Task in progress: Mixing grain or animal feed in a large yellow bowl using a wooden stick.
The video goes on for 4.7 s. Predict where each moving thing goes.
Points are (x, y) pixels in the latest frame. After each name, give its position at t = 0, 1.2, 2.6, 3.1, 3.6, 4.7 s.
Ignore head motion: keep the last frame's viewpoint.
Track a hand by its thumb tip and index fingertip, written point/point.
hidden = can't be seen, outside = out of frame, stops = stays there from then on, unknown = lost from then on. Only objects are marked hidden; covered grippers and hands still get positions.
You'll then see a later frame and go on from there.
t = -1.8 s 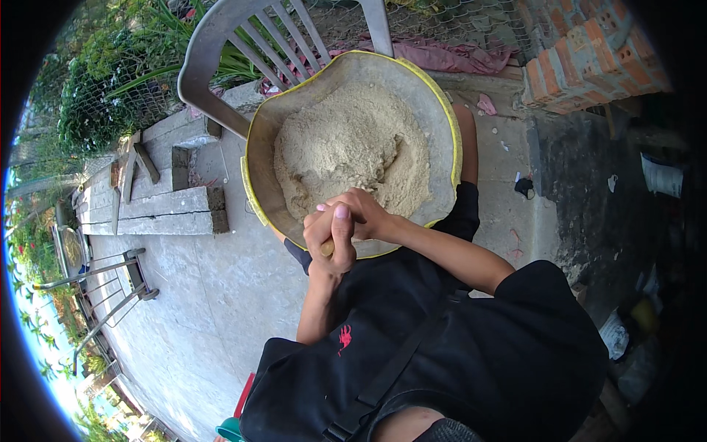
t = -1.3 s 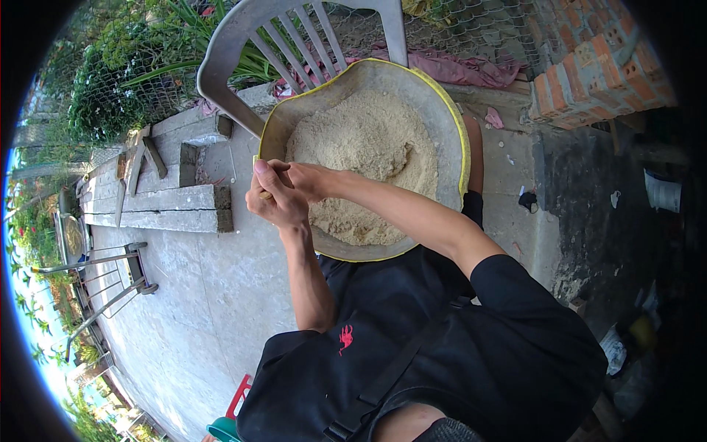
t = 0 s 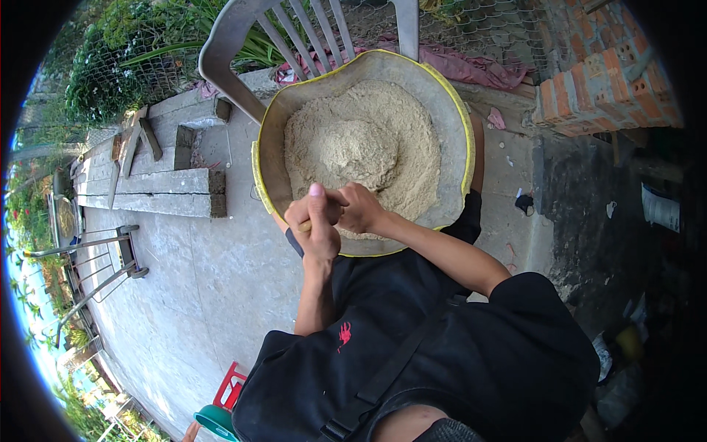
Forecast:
wooden mixing stick: (306, 225) (398, 229) (387, 195) (282, 209) (352, 250) (350, 279)
left hand: (309, 186)/(340, 206) (404, 253)/(412, 263) (394, 163)/(401, 187) (279, 217)/(301, 214) (345, 275)/(363, 279) (365, 238)/(374, 251)
right hand: (331, 216)/(331, 209) (372, 216)/(392, 221) (375, 180)/(381, 176) (264, 201)/(273, 195) (340, 248)/(353, 242) (334, 236)/(342, 229)

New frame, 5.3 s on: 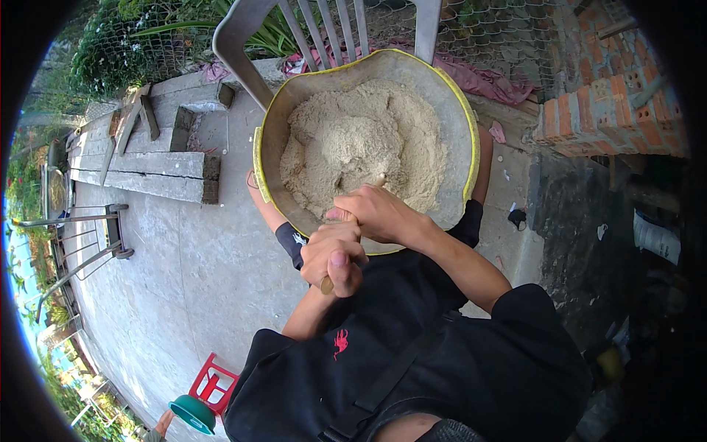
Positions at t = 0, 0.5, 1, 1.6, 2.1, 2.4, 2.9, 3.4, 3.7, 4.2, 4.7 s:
wooden mixing stick: (351, 225) (324, 195) (311, 177) (342, 206) (346, 235) (344, 243) (367, 240) (326, 238) (374, 233) (307, 219) (311, 255)
left hand: (338, 246)/(359, 253) (281, 176)/(318, 193) (295, 200)/(320, 205) (323, 222)/(347, 228) (337, 211)/(359, 219) (344, 223)/(359, 228) (380, 230)/(375, 237) (331, 258)/(344, 266) (375, 265)/(383, 271) (311, 236)/(325, 241) (317, 282)/(330, 284)
right hand: (335, 213)/(351, 213) (323, 194)/(326, 194) (297, 184)/(305, 181) (338, 199)/(347, 193) (341, 198)/(344, 192) (338, 201)/(353, 196) (365, 198)/(378, 192) (316, 234)/(328, 228) (362, 231)/(372, 226) (297, 221)/(308, 215) (295, 245)/(311, 237)

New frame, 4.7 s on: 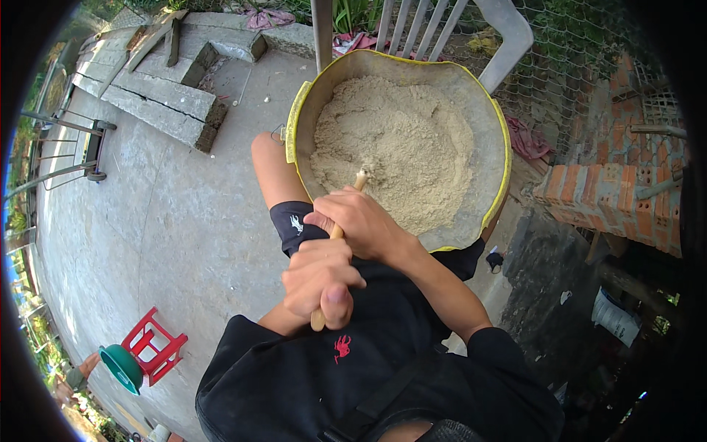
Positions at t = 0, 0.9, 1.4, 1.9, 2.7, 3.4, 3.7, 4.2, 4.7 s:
wooden mixing stick: (337, 233) (388, 232) (345, 229) (355, 221) (352, 183) (357, 185) (363, 179) (359, 185) (399, 137)
left hand: (355, 265)/(362, 270) (400, 260)/(400, 269) (323, 241)/(349, 256) (366, 251)/(365, 261) (345, 203)/(355, 217) (370, 204)/(372, 217) (345, 181)/(361, 200) (358, 200)/(363, 215) (418, 129)/(424, 142)
right hand: (312, 217)/(331, 215) (356, 220)/(372, 220) (323, 214)/(342, 216) (324, 207)/(340, 209) (328, 174)/(342, 175) (330, 173)/(343, 176) (340, 179)/(352, 182) (342, 181)/(345, 177) (387, 123)/(394, 124)

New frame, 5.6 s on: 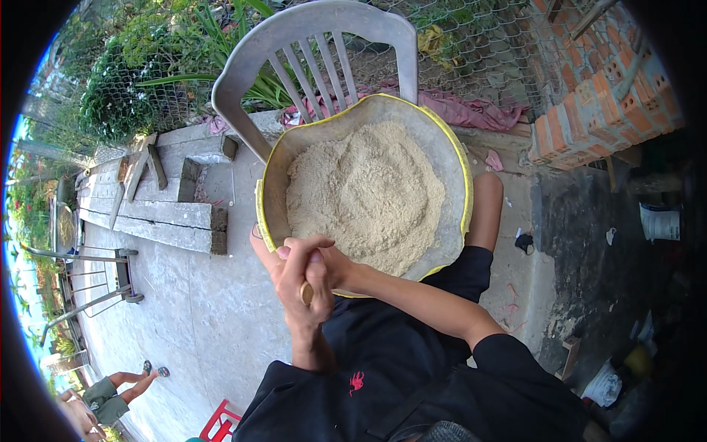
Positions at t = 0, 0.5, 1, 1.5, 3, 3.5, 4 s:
wooden mixing stick: (306, 291) (324, 196) (356, 247) (352, 216) (329, 229) (351, 248) (324, 232)
left hand: (306, 249)/(318, 240) (339, 214)/(350, 200) (325, 254)/(341, 244) (342, 240)/(356, 232) (325, 244)/(335, 240) (325, 258)/(340, 260) (305, 240)/(321, 234)
right hand: (289, 267)/(292, 260) (309, 207)/(309, 202) (353, 239)/(359, 239) (335, 217)/(349, 216) (312, 227)/(325, 225) (348, 239)/(354, 238) (313, 231)/(323, 230)

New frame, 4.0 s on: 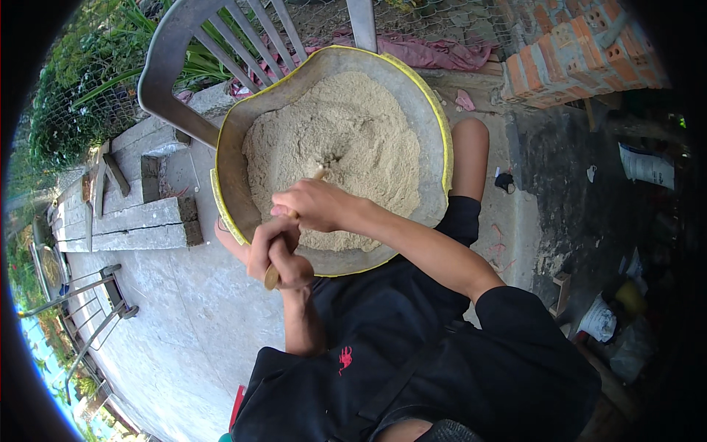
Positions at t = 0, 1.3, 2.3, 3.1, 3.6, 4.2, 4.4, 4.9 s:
wooden mixing stick: (294, 214) (292, 262) (269, 276) (335, 224) (331, 235) (337, 232) (349, 253) (352, 259)
left hand: (274, 234)/(290, 222) (256, 284)/(271, 281) (236, 301)/(248, 296) (322, 252)/(332, 250) (309, 261)/(322, 256) (334, 270)/(344, 266) (327, 284)/(339, 282) (330, 286)/(342, 284)
right hand: (282, 212)/(293, 209) (281, 251)/(293, 247) (266, 265)/(272, 258) (326, 221)/(332, 216) (321, 232)/(324, 225) (322, 221)/(328, 215) (338, 237)/(345, 231) (335, 248)/(346, 243)

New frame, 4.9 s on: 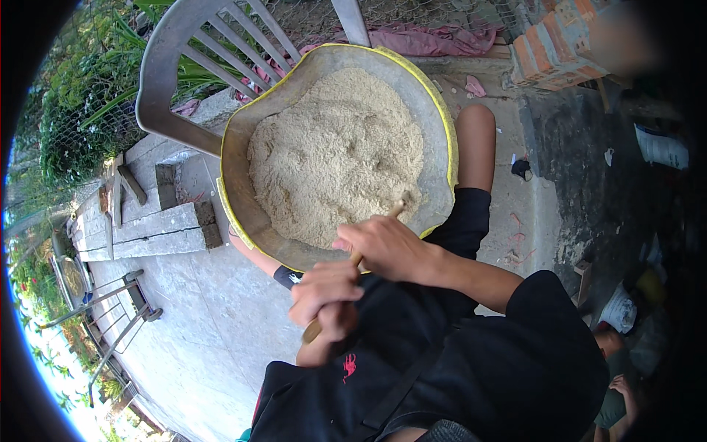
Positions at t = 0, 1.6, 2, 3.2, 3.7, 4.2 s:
wooden mixing stick: (356, 259) (290, 266) (278, 261) (267, 281) (270, 266) (294, 269)
left hand: (329, 287)/(342, 286) (266, 300)/(276, 290) (260, 272)/(270, 262) (255, 315)/(264, 310) (256, 284)/(266, 274) (273, 287)/(281, 280)
right hand: (342, 247)/(353, 242) (282, 259)/(290, 253) (271, 247)/(281, 241) (250, 276)/(260, 266) (259, 259)/(269, 253) (286, 266)/(297, 255)

